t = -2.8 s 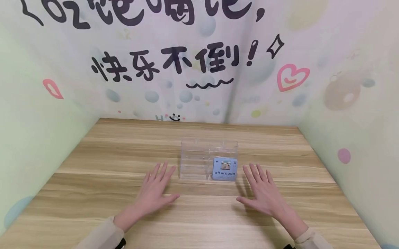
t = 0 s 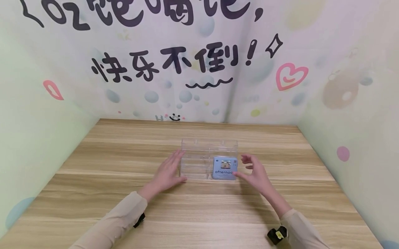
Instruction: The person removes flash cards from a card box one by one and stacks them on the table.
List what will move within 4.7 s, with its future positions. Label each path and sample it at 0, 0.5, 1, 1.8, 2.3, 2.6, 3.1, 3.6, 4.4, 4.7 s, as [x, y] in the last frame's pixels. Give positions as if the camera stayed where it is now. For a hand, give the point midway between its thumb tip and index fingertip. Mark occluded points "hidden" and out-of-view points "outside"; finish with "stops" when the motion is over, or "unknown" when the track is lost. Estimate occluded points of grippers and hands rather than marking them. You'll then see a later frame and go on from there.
blue afternoon flash card: [225, 168] [225, 168] [225, 168] [225, 168] [225, 168] [226, 168] [226, 166] [228, 161] [228, 162] [230, 167]
right hand: [237, 164] [236, 162] [234, 162] [233, 162] [234, 162] [234, 162] [236, 158] [238, 154] [240, 156] [243, 161]

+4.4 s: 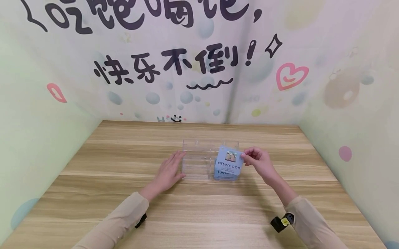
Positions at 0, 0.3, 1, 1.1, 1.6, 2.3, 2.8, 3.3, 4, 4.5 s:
blue afternoon flash card: [229, 161] [232, 167] [237, 183] [238, 186] [242, 197] [242, 205] stops
right hand: [241, 155] [244, 160] [247, 174] [248, 176] [250, 186] [249, 194] stops

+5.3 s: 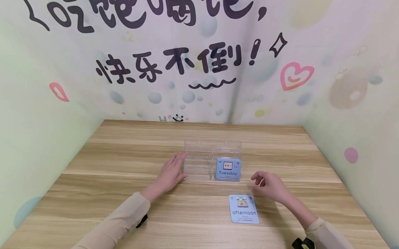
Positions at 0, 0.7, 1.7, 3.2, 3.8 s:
right hand: [251, 184] [246, 172] [239, 164] [235, 163] [235, 163]

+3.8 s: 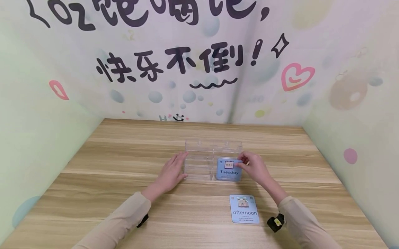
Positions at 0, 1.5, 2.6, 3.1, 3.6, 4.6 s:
blue Tuesday flash card: [229, 169] [229, 166] [232, 167] [233, 172] [237, 179] [242, 197]
right hand: [236, 163] [236, 158] [240, 160] [243, 164] [246, 170] [248, 185]

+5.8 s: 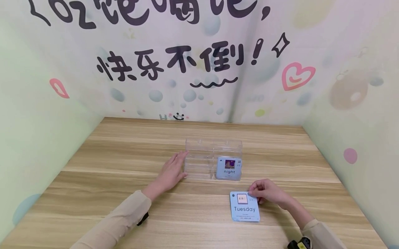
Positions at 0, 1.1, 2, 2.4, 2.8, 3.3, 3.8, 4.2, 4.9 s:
right hand: [248, 193] [250, 193] [245, 174] [243, 165] [241, 163] [239, 163] [238, 163] [238, 163] [241, 160]

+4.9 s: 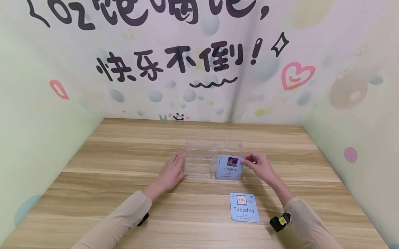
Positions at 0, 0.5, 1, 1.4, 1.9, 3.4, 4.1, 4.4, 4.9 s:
blue night flash card: [231, 167] [231, 164] [232, 164] [234, 168] [235, 174] [244, 202] [244, 206] stops
right hand: [241, 160] [243, 158] [244, 158] [246, 163] [248, 169] [252, 190] [250, 194] stops

